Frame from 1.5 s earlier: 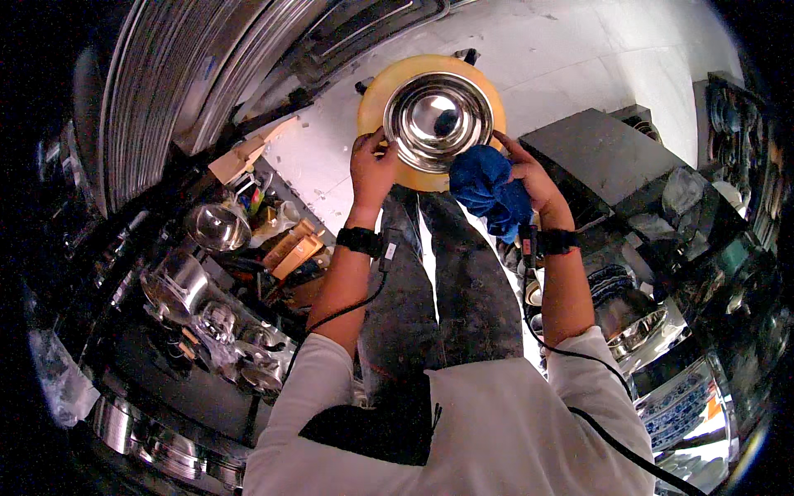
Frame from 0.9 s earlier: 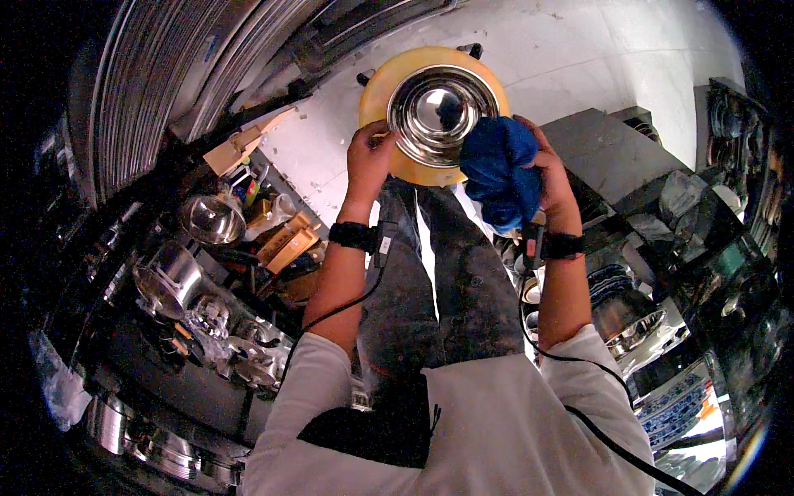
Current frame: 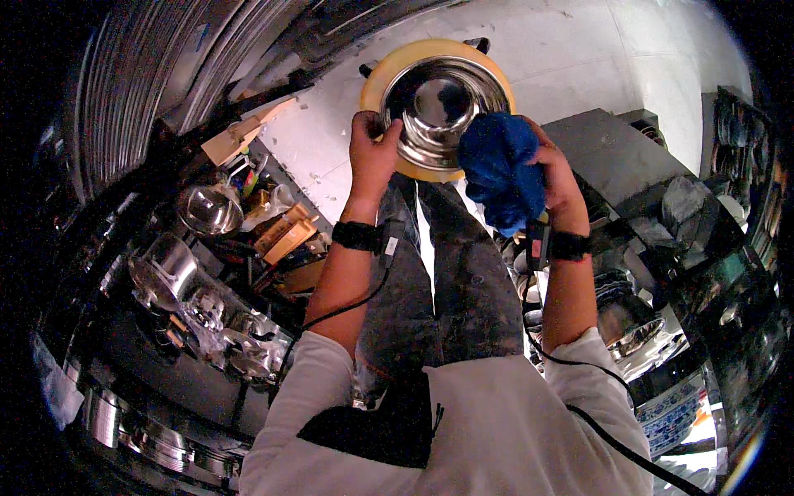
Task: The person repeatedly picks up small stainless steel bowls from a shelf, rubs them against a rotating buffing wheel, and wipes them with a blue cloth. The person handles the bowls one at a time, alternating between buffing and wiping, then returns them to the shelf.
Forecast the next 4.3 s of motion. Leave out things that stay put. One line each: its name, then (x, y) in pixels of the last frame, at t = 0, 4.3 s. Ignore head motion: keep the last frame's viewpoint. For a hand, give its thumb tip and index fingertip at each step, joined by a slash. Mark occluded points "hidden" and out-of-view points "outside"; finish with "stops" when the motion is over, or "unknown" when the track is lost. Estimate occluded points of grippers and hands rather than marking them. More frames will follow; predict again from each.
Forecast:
stainless steel bowl: (444, 113) (211, 456)
blue cloth: (502, 169) outside
left hand: (395, 122)/(383, 122) (243, 469)/(236, 463)
right hand: (525, 157)/(507, 118) outside

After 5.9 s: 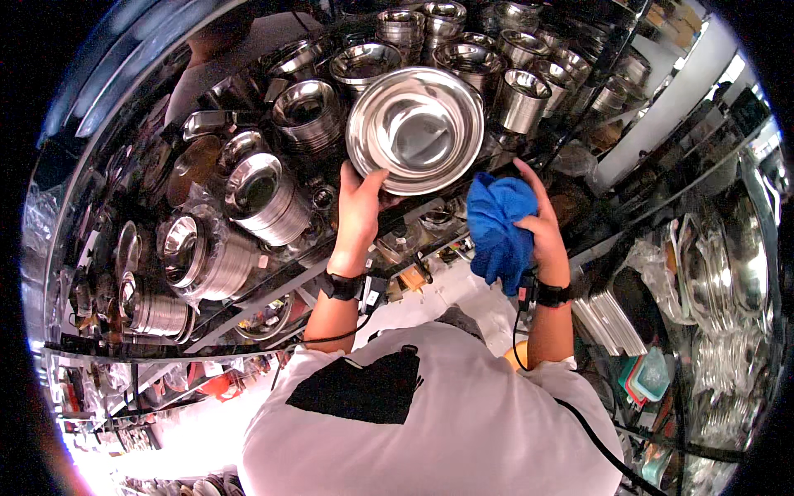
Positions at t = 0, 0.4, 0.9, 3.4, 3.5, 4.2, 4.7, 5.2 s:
stainless steel bowl: (416, 130) (446, 98) (444, 91) hidden hidden hidden hidden hidden
blue cloth: (500, 227) (500, 176) (500, 150) (501, 418) (501, 414) (511, 397) stops
left hand: (382, 169)/(374, 157) (409, 120)/(385, 104) (415, 100)/(394, 92) (521, 339)/(518, 338) (526, 340)/(522, 338) (522, 358)/(526, 351) (524, 356)/(526, 350) (527, 353)/(528, 349)
right hand: (516, 219)/(520, 164) (512, 167)/(503, 114) (508, 135)/(492, 96) (520, 414)/(531, 410) (519, 410)/(531, 408) (516, 403)/(527, 397) (522, 401)/(527, 395) (523, 402)/(526, 395)

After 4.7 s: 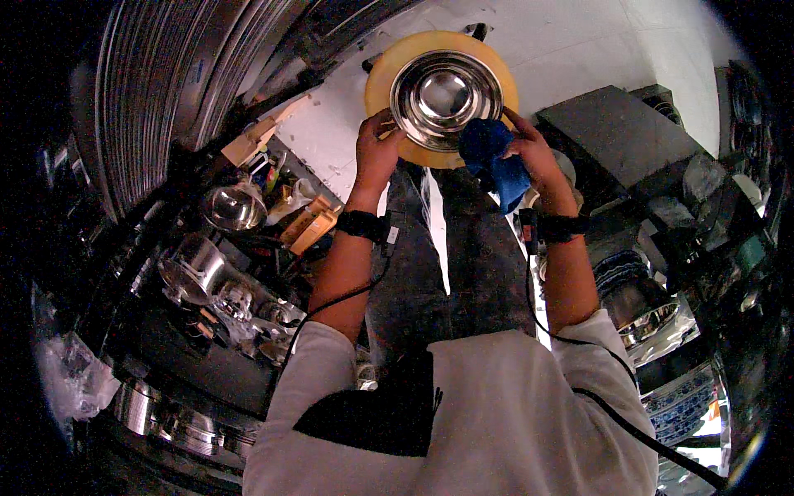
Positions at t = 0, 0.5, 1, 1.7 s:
stainless steel bowl: (445, 100) (444, 101) (434, 117) (306, 255)
blue cloth: (494, 159) (496, 157) (490, 159) (364, 229)
left hand: (403, 128)/(392, 113) (396, 120)/(390, 109) (393, 134)/(381, 128) (315, 296)/(252, 259)
right hand: (506, 154)/(501, 112) (511, 149)/(501, 115) (502, 154)/(492, 122) (339, 228)/(338, 160)

